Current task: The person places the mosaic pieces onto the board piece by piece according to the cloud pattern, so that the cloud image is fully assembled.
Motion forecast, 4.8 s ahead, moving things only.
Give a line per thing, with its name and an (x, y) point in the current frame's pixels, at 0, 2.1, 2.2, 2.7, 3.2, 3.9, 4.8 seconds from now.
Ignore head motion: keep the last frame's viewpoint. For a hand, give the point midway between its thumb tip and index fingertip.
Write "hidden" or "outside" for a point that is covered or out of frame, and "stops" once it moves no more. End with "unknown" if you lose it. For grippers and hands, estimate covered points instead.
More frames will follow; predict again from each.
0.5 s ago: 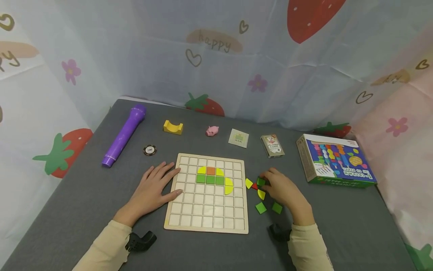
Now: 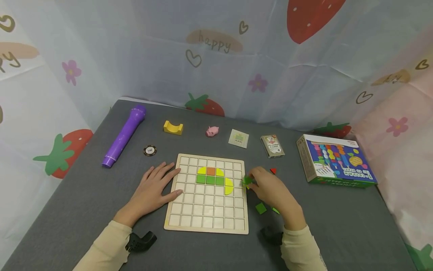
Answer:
green square tile: (248, 181) (220, 190) stops
green square tile: (276, 210) hidden (277, 207) (274, 202) (269, 195) (222, 190) (209, 190)
right hand: (243, 180) (263, 198) (268, 201) (266, 198) (262, 193) (222, 190) (209, 190)

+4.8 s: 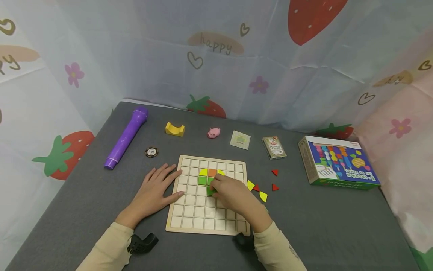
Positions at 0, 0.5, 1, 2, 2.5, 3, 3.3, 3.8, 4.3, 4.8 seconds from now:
green square tile: (263, 210) (263, 210) (263, 210) (261, 207) (230, 190) (202, 190) stops
right hand: (210, 191) (211, 190) (241, 186) (253, 205) (227, 190) (202, 190) (200, 189) (201, 188) (240, 179) (245, 183)

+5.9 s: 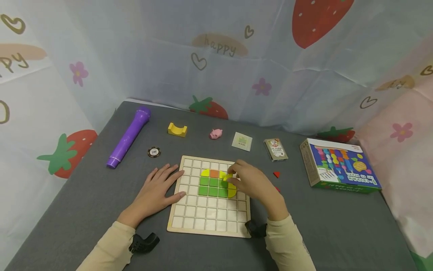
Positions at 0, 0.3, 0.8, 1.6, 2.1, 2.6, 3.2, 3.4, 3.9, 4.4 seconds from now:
yellow quarter-circle tile: (228, 177) (202, 180) (194, 180) stops
yellow quarter-circle tile: (265, 198) (265, 198) (265, 198) (265, 198) (265, 198) (265, 197) (267, 196) (265, 191) (219, 187) (192, 189)
right hand: (225, 176) (202, 178) (193, 178) (198, 175) (242, 177) (256, 193) (260, 193) (258, 190) (216, 187) (192, 187)

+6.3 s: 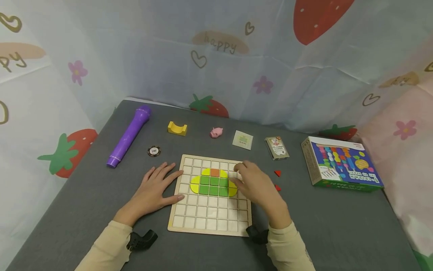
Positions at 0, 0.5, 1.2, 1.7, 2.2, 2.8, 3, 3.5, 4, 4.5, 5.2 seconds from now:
red triangle tile: (278, 173) (278, 173) (275, 177) (244, 182) (203, 199) stops
right hand: (229, 174) (270, 170) (267, 176) (239, 179) (201, 192) (198, 196) (199, 198) (197, 197) (223, 181) (255, 184) (253, 185)

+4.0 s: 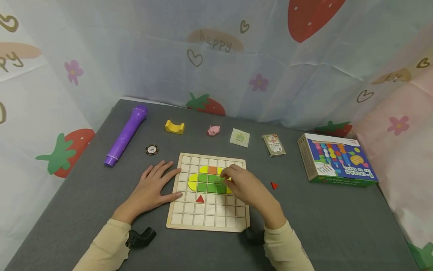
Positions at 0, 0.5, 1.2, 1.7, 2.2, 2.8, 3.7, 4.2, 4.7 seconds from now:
red triangle tile: (257, 188) (257, 188) (255, 185) (232, 187) (210, 198) stops
right hand: (220, 179) (252, 181) (250, 182) (228, 185) (209, 194) (207, 195) (225, 180) (266, 179) (268, 184)

